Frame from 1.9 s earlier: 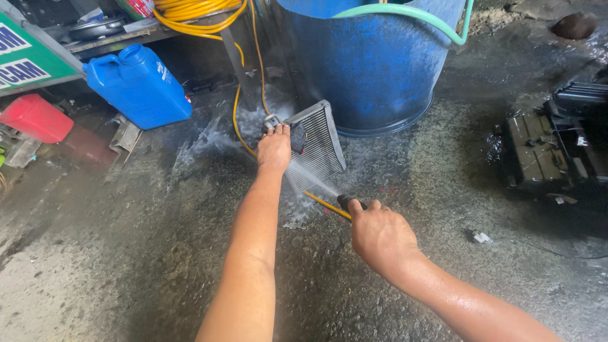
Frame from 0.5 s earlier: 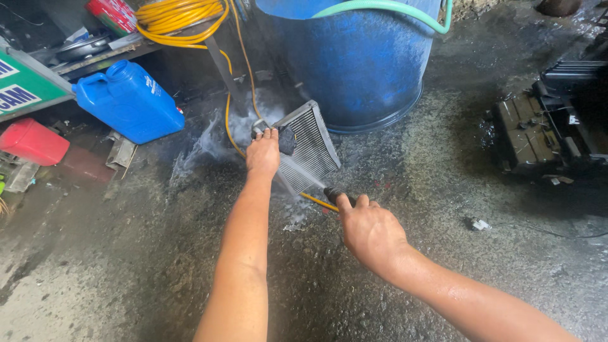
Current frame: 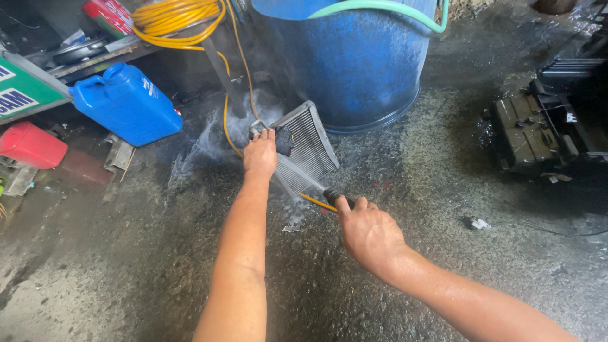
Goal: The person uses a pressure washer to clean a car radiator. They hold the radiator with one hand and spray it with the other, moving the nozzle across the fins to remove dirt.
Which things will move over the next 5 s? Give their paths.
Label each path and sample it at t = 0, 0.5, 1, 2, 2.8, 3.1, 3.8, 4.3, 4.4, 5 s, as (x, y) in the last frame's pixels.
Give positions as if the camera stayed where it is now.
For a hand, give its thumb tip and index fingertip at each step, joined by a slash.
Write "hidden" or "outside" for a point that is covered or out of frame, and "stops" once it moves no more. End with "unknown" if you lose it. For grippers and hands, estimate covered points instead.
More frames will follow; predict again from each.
black pressure washer nozzle: (334, 198) (336, 196) (347, 198) (364, 172) (361, 160) (363, 166) (366, 161) (363, 157) (364, 159) (359, 172)
right hand: (355, 224)/(348, 202) (355, 220)/(348, 201) (364, 213)/(356, 199) (374, 183)/(377, 165) (373, 174)/(380, 159) (373, 179)/(378, 163) (377, 175)/(385, 163) (376, 171)/(383, 160) (376, 172)/(382, 161) (373, 183)/(373, 168)

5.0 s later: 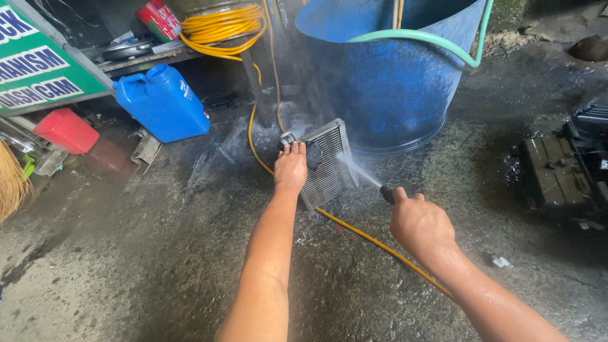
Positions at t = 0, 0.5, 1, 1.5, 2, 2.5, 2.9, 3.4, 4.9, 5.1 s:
black pressure washer nozzle: (389, 194) (389, 201) (391, 209) (392, 213) (392, 214) (400, 192) (407, 203) (407, 199) (391, 187) (399, 183)
right hand: (402, 207)/(402, 192) (405, 213)/(402, 199) (405, 220)/(400, 206) (405, 220)/(401, 208) (405, 222)/(401, 211) (418, 205)/(415, 193) (421, 210)/(418, 203) (418, 211)/(421, 201) (403, 203)/(407, 191) (414, 199)/(418, 188)

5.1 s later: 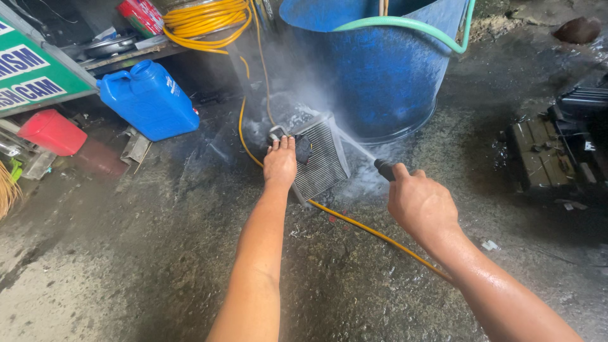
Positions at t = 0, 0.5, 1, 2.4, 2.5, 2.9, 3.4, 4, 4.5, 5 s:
black pressure washer nozzle: (385, 170) (382, 177) (382, 187) (355, 219) (354, 219) (351, 221) (349, 211) (349, 209) (347, 203) (347, 204)
right hand: (400, 185)/(404, 174) (395, 190)/(396, 178) (398, 201)/(393, 185) (371, 231)/(360, 216) (370, 232)/(360, 218) (369, 233)/(356, 215) (370, 230)/(358, 211) (373, 230)/(362, 212) (368, 229)/(361, 207) (371, 228)/(360, 205)

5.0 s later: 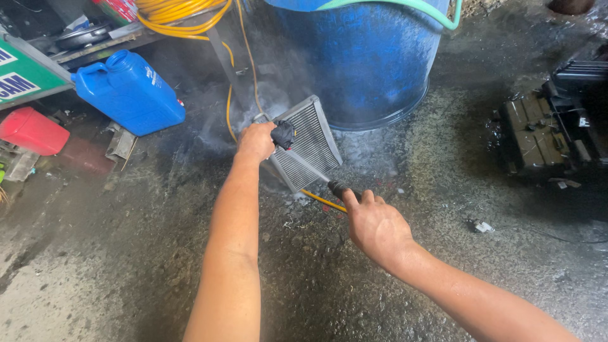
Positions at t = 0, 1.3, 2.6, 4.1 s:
silver finned radiator core: (302, 143) (260, 159) (265, 180) (287, 157)
black pressure washer nozzle: (338, 190) (323, 186) (367, 190) (342, 197)
left hand: (269, 142)/(276, 127) (219, 178)/(217, 164) (236, 181)/(220, 186) (251, 160)/(249, 143)
right hand: (363, 214)/(352, 191) (348, 209)/(334, 186) (383, 202)/(380, 185) (371, 216)/(353, 192)

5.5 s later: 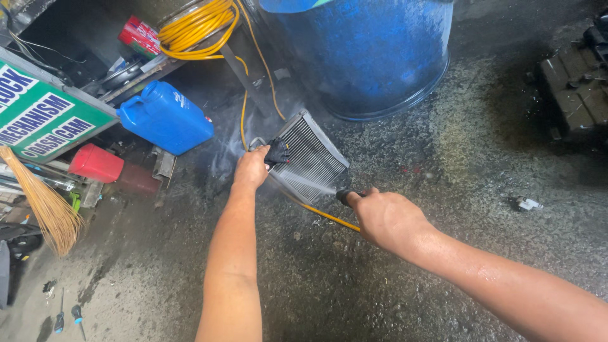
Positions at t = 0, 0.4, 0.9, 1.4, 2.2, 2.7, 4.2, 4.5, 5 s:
black pressure washer nozzle: (345, 197) (345, 196) (336, 191) (337, 192) (335, 189) (339, 187) (345, 175) stops
right hand: (375, 209)/(350, 187) (373, 210)/(349, 185) (373, 209)/(345, 182) (368, 208)/(343, 181) (366, 207)/(345, 181) (363, 205)/(347, 179) (376, 199)/(356, 168) (376, 199)/(357, 170) (371, 199)/(354, 171)

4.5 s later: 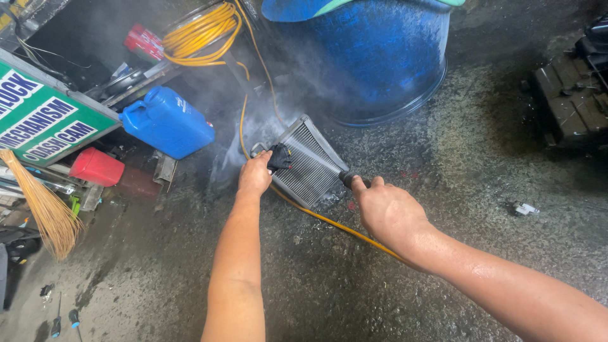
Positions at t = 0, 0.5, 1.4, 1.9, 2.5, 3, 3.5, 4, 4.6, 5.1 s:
black pressure washer nozzle: (348, 178) (347, 178) (355, 189) (345, 192) (344, 196) (345, 199) (344, 208) (340, 208) (337, 210) (348, 222)
right hand: (379, 201)/(360, 173) (374, 202)/(357, 174) (379, 205)/(363, 184) (375, 210)/(353, 185) (376, 214)/(351, 188) (378, 219)/(355, 193) (374, 227)/(352, 200) (373, 226)/(347, 199) (371, 229)/(345, 202) (374, 236)/(353, 216)

